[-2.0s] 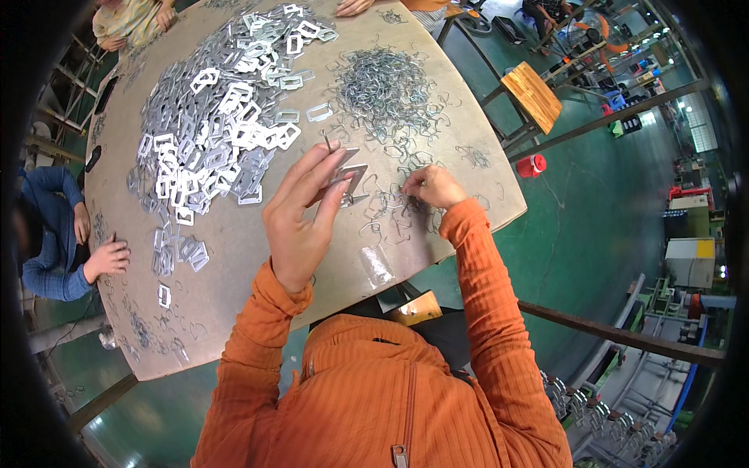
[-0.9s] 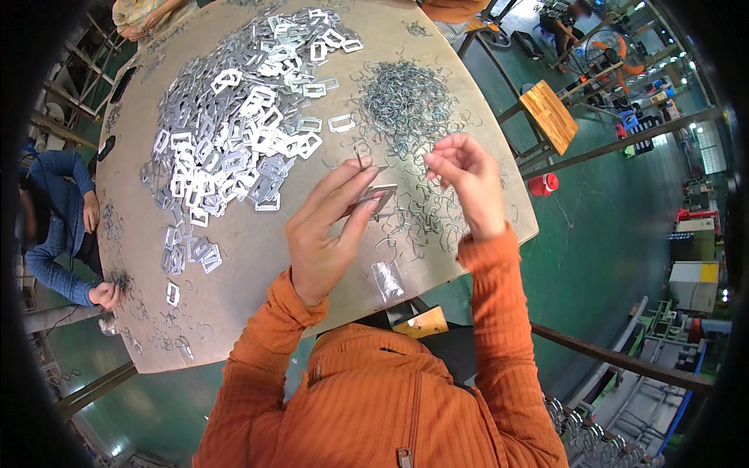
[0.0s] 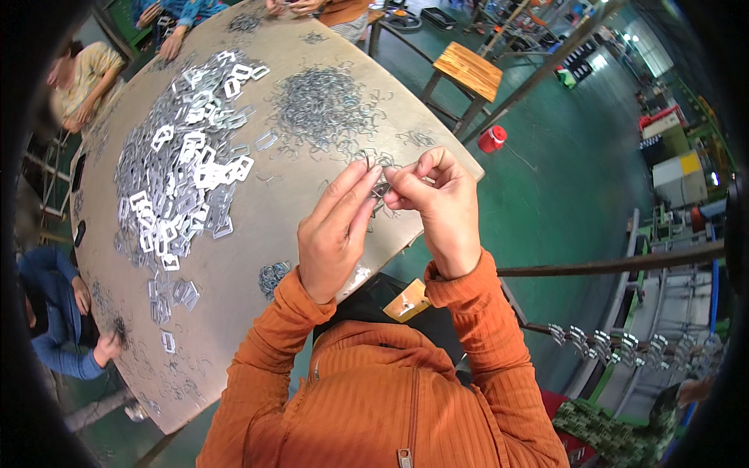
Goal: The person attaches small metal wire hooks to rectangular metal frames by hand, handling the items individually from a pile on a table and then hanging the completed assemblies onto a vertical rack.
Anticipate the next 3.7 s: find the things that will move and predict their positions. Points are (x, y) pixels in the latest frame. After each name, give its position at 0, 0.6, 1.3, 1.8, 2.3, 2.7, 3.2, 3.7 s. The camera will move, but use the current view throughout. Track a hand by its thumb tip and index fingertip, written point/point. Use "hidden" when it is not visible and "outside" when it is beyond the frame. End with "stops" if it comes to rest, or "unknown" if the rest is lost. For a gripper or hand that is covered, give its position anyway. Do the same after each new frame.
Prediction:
rectangular metal frame with hook: hidden hidden (557, 272) (603, 333) (633, 372) (642, 393) (619, 427) (646, 432)
linked chain of metal frames: (379, 191) (452, 215) (604, 397) hidden hidden hidden hidden hidden
small wire hook: (384, 174) (494, 201) (649, 408) hidden hidden hidden hidden hidden
left hand: (366, 202)/(374, 170) (448, 231)/(471, 198) (540, 273)/(566, 263) (592, 326)/(610, 327) (628, 357)/(641, 363) (643, 377)/(651, 387) (619, 418)/(629, 432) unknown
right hand: (395, 168)/(422, 169) (497, 217)/(512, 233) (643, 415)/(650, 414) unknown

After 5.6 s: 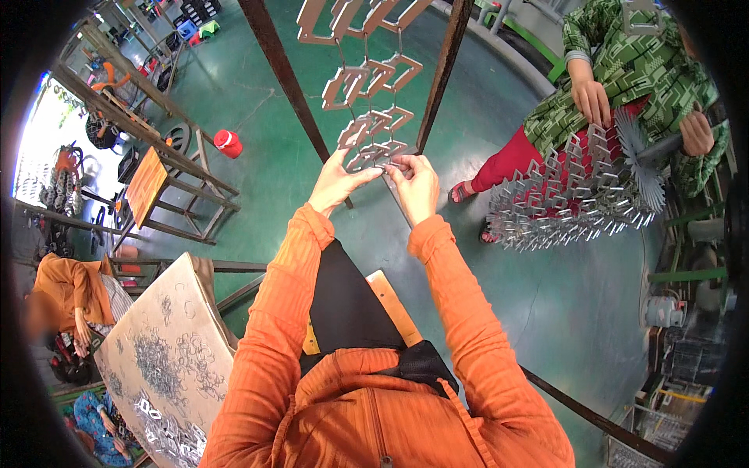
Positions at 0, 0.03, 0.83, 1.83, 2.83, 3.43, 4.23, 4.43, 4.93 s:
linked chain of metal frames: (641, 16) (641, 16) hidden (619, 13) (637, 15) stops
hooked silver metal frame: (391, 166) (392, 165) (391, 176) (602, 77) hidden (591, 64) stops
hooked silver metal frame: hidden hidden hidden hidden (378, 168) (372, 168) (516, 163) (543, 131) (541, 113)
left hand: (378, 172)/(363, 138) (378, 170)/(366, 138) (361, 167)/(340, 134) (632, 18)/(608, 4) (366, 178)/(336, 144) (369, 158)/(365, 150) (573, 95)/(549, 43) (571, 64)/(558, 52) (571, 66)/(555, 53)
right hand: (390, 167)/(397, 162) (390, 167)/(397, 162) (410, 177)/(413, 172) (633, 67)/(626, 60) (389, 177)/(391, 170) (380, 165)/(383, 163) (539, 163)/(541, 157) (574, 127)/(572, 124) (570, 104)/(567, 100)

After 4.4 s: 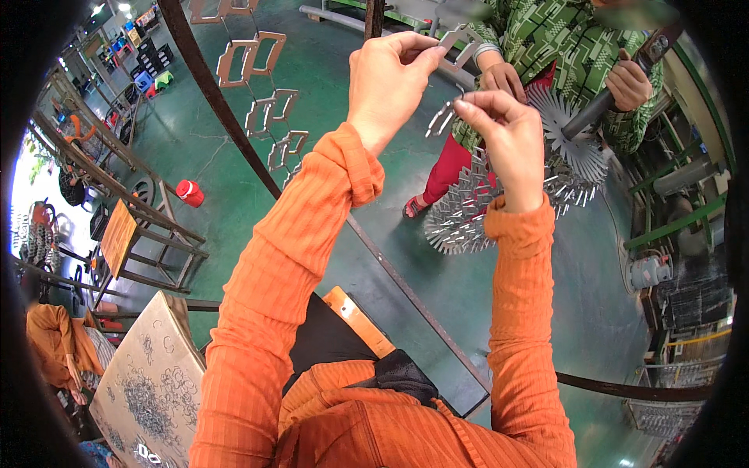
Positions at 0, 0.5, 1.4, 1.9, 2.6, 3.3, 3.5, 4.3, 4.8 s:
hooked silver metal frame: (441, 119) (437, 105) (446, 98) (446, 98) (446, 98) (446, 98) (446, 98) (433, 106) (436, 113)
hooked silver metal frame: hidden hidden (306, 197) (307, 201) (318, 198) (342, 204) (390, 198) (422, 155) (426, 154)
left hand: (442, 52)/(434, 47) (439, 53)/(428, 48) (293, 190)/(283, 178) (297, 189)/(292, 187) (308, 187)/(302, 185) (307, 194)/(291, 180) (301, 196)/(278, 176) (422, 111)/(415, 110) (425, 121)/(422, 116)
right hand: (461, 106)/(463, 104) (455, 88)/(456, 86) (308, 199)/(312, 193) (316, 198)/(316, 195) (325, 196)/(324, 194) (352, 203)/(350, 200) (400, 195)/(402, 194) (437, 142)/(441, 143) (429, 149)/(436, 144)

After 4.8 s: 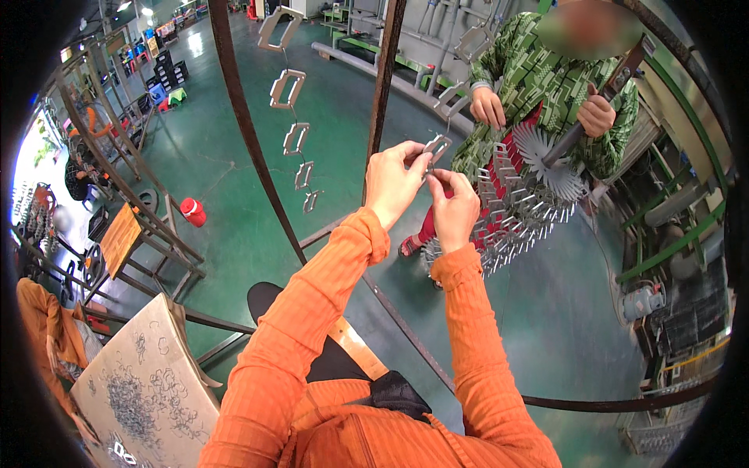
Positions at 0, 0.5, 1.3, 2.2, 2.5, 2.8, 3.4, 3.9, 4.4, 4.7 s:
rectangular metal frame: hidden hidden hidden outside outside outside outside outside (129, 412) (142, 345)
small wire hook: hidden hidden hidden hidden hidden hidden (167, 433) (166, 428) (123, 393) (143, 311)
left hand: (427, 153)/(425, 150) (425, 157)/(423, 153) (451, 69)/(434, 46) (252, 402)/(248, 392) (229, 454)/(224, 446) outside outside/(195, 466) outside (142, 411)/(139, 410) (158, 340)/(150, 336)
right hand: (429, 179)/(436, 175) (472, 96)/(489, 82) (430, 137)/(461, 124) (234, 345)/(228, 339) (172, 401)/(170, 399) (175, 409)/(174, 410) (168, 431)/(165, 427) (167, 428)/(164, 426) (124, 396)/(123, 389) (149, 318)/(144, 305)

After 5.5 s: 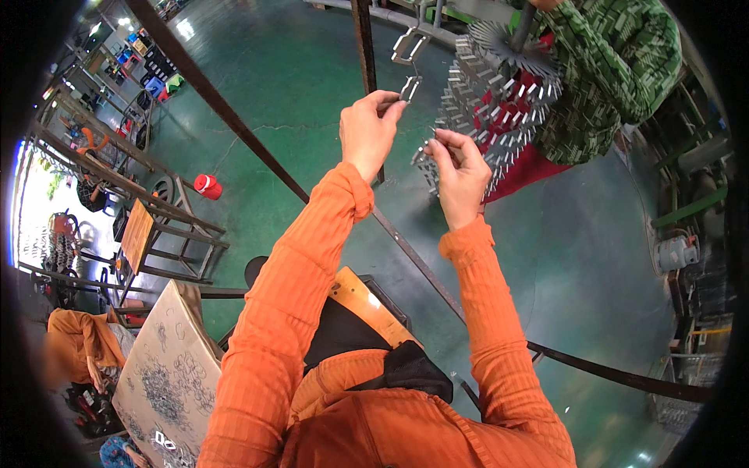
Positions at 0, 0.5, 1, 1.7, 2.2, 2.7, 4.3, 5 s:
linked chain of metal frames: hidden hidden (431, 4) outside outside outside hidden hidden
rectangular metal frame: (425, 161) (415, 133) (406, 129) (364, 139) (388, 125) (390, 144) hidden hidden
small wire hook: (434, 133) (422, 117) hidden hidden hidden hidden hidden hidden
left hand: (401, 104)/(394, 95) (408, 106)/(402, 103) (374, 141)/(360, 118) (316, 276)/(316, 270) (320, 273)/(324, 269) (320, 276)/(320, 270) (275, 317)/(275, 303) (216, 415)/(214, 409)
right hand: (435, 143)/(436, 135) (424, 125)/(427, 118) (444, 141)/(460, 125) unknown

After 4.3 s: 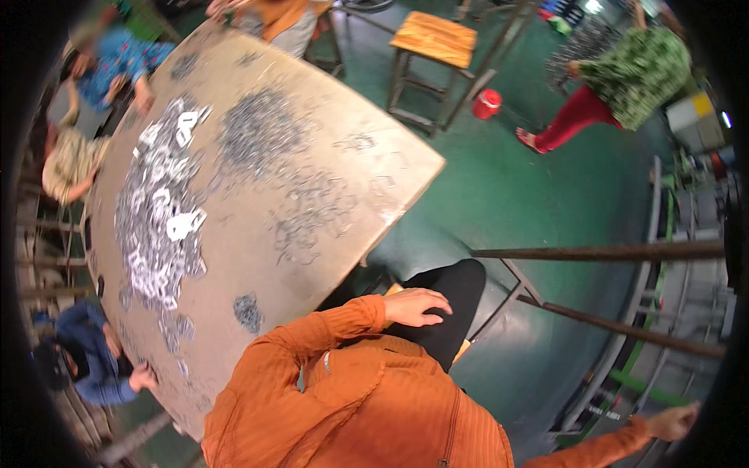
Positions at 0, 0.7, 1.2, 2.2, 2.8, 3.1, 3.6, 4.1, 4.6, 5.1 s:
rectangular metal frame: hidden (196, 224) (196, 224) (196, 224) (196, 224) (196, 224) (196, 224) (196, 224) (196, 224) (213, 213)
small wire hook: hidden hidden hidden hidden hidden hidden (297, 202) (311, 199) (313, 202) (327, 204)
left hand: (439, 322)/(448, 313) (284, 255)/(289, 246) (271, 234)/(266, 221) (311, 292)/(302, 280) (321, 296)/(318, 285) (318, 296)/(319, 283) (204, 250)/(190, 239) (228, 198)/(221, 184) (266, 213)/(243, 204) (226, 218)/(218, 202)

